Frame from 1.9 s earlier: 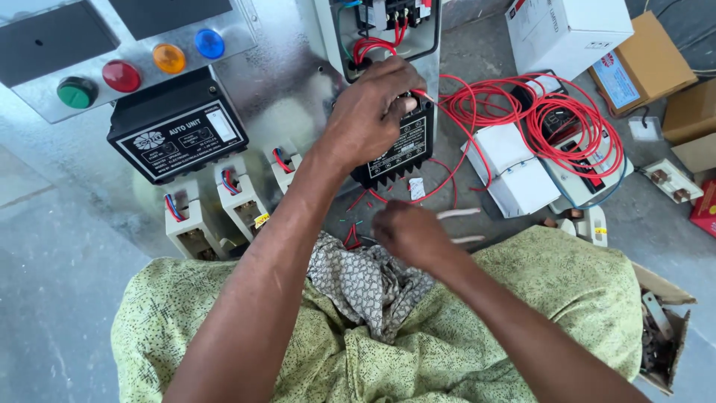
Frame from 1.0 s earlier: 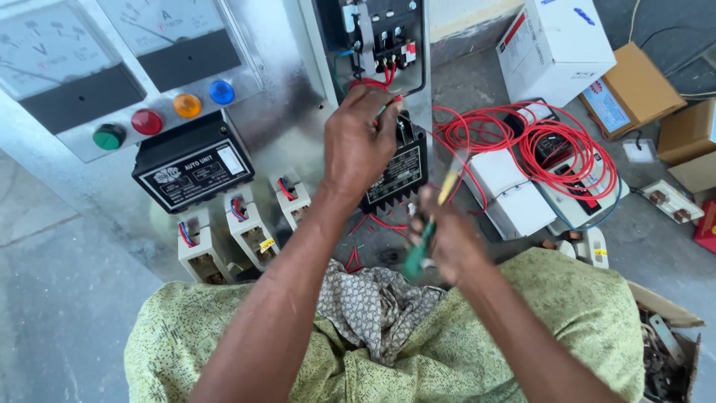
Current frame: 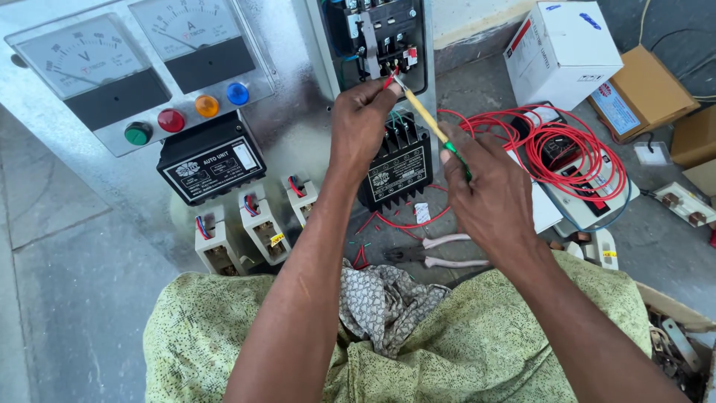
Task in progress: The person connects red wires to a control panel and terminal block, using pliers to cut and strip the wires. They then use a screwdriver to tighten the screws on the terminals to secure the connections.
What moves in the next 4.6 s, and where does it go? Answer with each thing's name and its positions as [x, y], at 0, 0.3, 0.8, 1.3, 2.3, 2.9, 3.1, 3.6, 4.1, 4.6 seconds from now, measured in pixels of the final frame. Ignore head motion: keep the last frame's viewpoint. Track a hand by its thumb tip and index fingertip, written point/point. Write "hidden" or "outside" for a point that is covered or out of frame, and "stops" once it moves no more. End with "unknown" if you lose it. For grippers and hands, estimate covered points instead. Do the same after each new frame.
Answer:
screwdriver with green handle and yellow shaft: [436, 130] [438, 131] [446, 122] [435, 89] [420, 82] [413, 78] [412, 78] [418, 76] stops
short red wire: [388, 82] [388, 85] [389, 84] [388, 83] [379, 87] [372, 86] stops
left hand: [396, 87]/[397, 100] [395, 89]/[398, 91] [396, 88]/[397, 89] [395, 88]/[394, 103] [381, 91]/[397, 104] [379, 94]/[393, 108] [379, 90]/[393, 107] [378, 97]/[392, 107] [376, 86]/[392, 103] [379, 86]/[386, 99]
right hand: [450, 159]/[446, 124] [447, 154]/[446, 128] [455, 145]/[451, 116] [447, 102]/[446, 86] [438, 100]/[479, 95] [438, 85]/[440, 65] [446, 84]/[445, 68] [450, 86]/[451, 66] [451, 98]/[446, 67] [437, 101]/[464, 86]

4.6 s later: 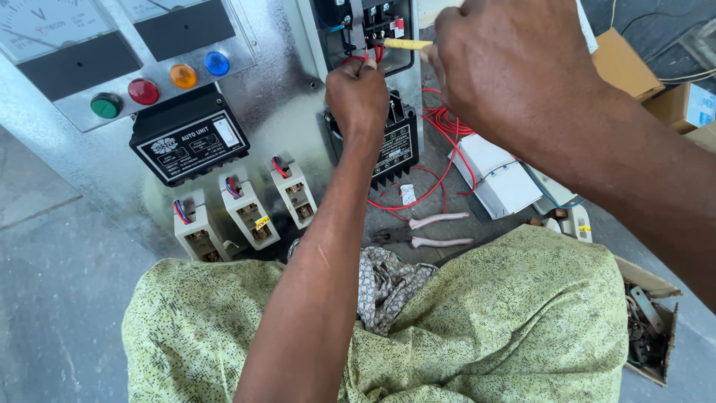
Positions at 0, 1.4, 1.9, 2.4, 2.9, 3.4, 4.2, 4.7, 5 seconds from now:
screwdriver with green handle and yellow shaft: [416, 45] [433, 50] [424, 50] [423, 46] [426, 48] [423, 47] [419, 54] [434, 65] [430, 64]
left hand: [370, 59]/[377, 74] [374, 56]/[380, 57] [370, 54]/[383, 65] [371, 58]/[379, 63] stops
right hand: [435, 67]/[462, 50] [443, 75]/[470, 53] [442, 70]/[470, 58] [443, 72]/[460, 51] [439, 62]/[465, 51] [436, 69]/[457, 49] [435, 76]/[455, 45] [450, 96]/[480, 65] [442, 89]/[470, 83]

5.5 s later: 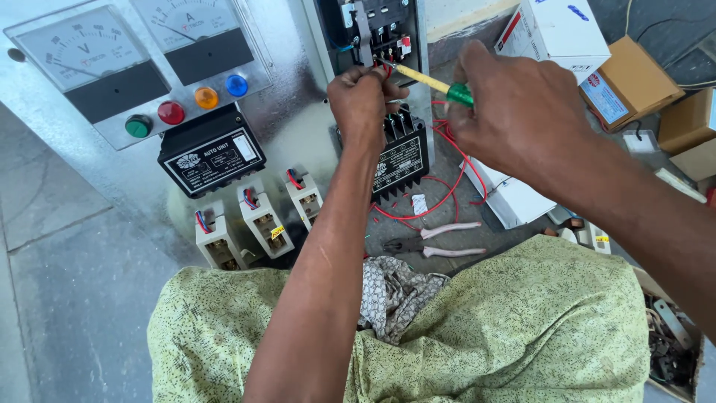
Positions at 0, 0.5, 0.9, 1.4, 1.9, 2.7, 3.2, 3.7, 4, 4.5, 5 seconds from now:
screwdriver with green handle and yellow shaft: [441, 86] [442, 85] [437, 89] [433, 89] [432, 90] [432, 89] [428, 87] [425, 79] [430, 82] [421, 75] [415, 71]
left hand: [376, 69]/[386, 71] [388, 69]/[390, 74] [387, 71]/[390, 76] [386, 71]/[391, 74] [387, 72]/[392, 76] [386, 71]/[390, 76] [386, 71]/[390, 76] [378, 73]/[389, 75] [385, 67]/[390, 71] [389, 72]/[392, 79] [396, 69]/[392, 78]
right hand: [459, 106]/[477, 85] [460, 110]/[473, 88] [454, 115]/[470, 97] [451, 117]/[467, 101] [458, 120]/[468, 103] [459, 118]/[470, 104] [463, 115]/[467, 99] [455, 113]/[469, 103] [443, 107]/[470, 73] [446, 86]/[459, 95] [453, 94]/[466, 75]

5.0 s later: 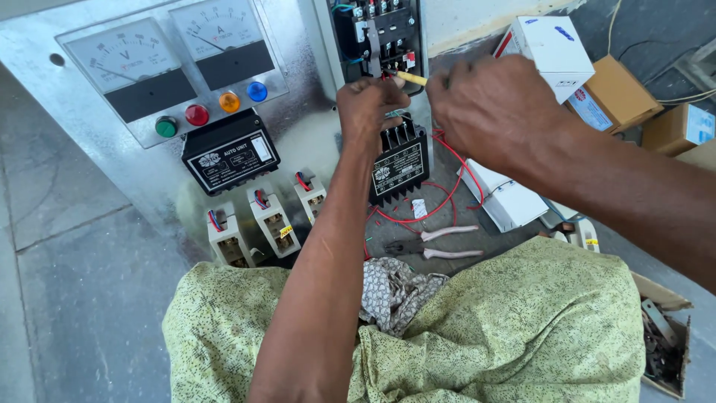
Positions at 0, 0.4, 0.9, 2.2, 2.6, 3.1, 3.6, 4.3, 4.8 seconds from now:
screwdriver with green handle and yellow shaft: [418, 79] [425, 91] [432, 96] [410, 84] [419, 85] [454, 149] [430, 222] stops
left hand: [398, 80]/[395, 89] [399, 84]/[394, 94] [398, 87]/[390, 95] [385, 79]/[392, 93] [387, 79]/[393, 92] [369, 90]/[359, 69] [369, 96]/[353, 29] [377, 94]/[336, 34] [370, 94]/[338, 38]
right hand: [452, 102]/[464, 85] [437, 96]/[444, 94] [442, 114]/[459, 107] [443, 111]/[455, 104] [440, 114]/[453, 110] [462, 172]/[468, 170] [419, 139]/[424, 132] [391, 92]/[399, 88] [385, 90]/[397, 90]

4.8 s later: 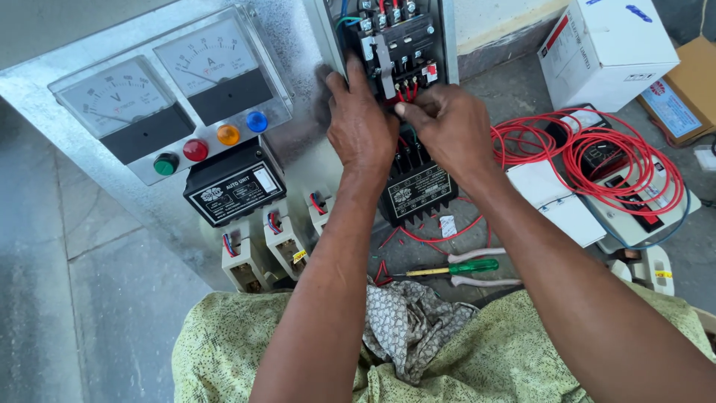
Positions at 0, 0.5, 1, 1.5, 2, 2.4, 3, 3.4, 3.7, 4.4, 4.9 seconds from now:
screwdriver with green handle and yellow shaft: [446, 270] [446, 270] [446, 270] [446, 270] [446, 270] [446, 270] [446, 270] [446, 270] [446, 270] [440, 275] [473, 240]
left hand: [387, 111]/[348, 54] [384, 113]/[347, 56] [383, 116]/[347, 57] [384, 121]/[350, 60] [375, 117]/[347, 58] [371, 115]/[345, 62] [372, 115]/[345, 64] [376, 118]/[345, 65] [371, 120]/[347, 64] [412, 248]/[413, 236] [438, 247]/[444, 225]
right hand: [401, 109]/[417, 107] [399, 102]/[416, 107] [397, 101]/[430, 111] [404, 103]/[455, 40] [421, 103]/[457, 69] [381, 167]/[398, 133] [382, 174]/[421, 120] [375, 189]/[401, 129] [399, 174]/[425, 125] [453, 283]/[435, 258] [462, 250]/[465, 231]

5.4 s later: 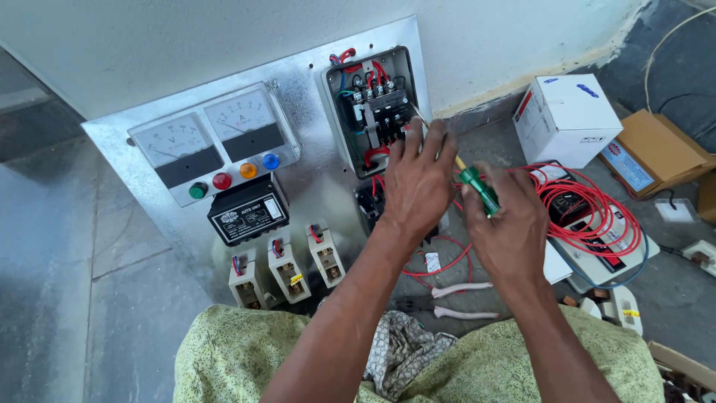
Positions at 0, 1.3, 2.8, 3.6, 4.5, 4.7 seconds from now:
screwdriver with green handle and yellow shaft: [461, 167] [456, 140] [437, 115] [431, 119] stops
left hand: [452, 175]/[450, 136] [438, 153]/[440, 110] [404, 110]/[403, 95] stops
right hand: [471, 192]/[478, 167] [473, 156]/[479, 137] [457, 127]/[483, 122] [473, 140]/[483, 127] [469, 140]/[476, 126] [448, 139]/[465, 113]

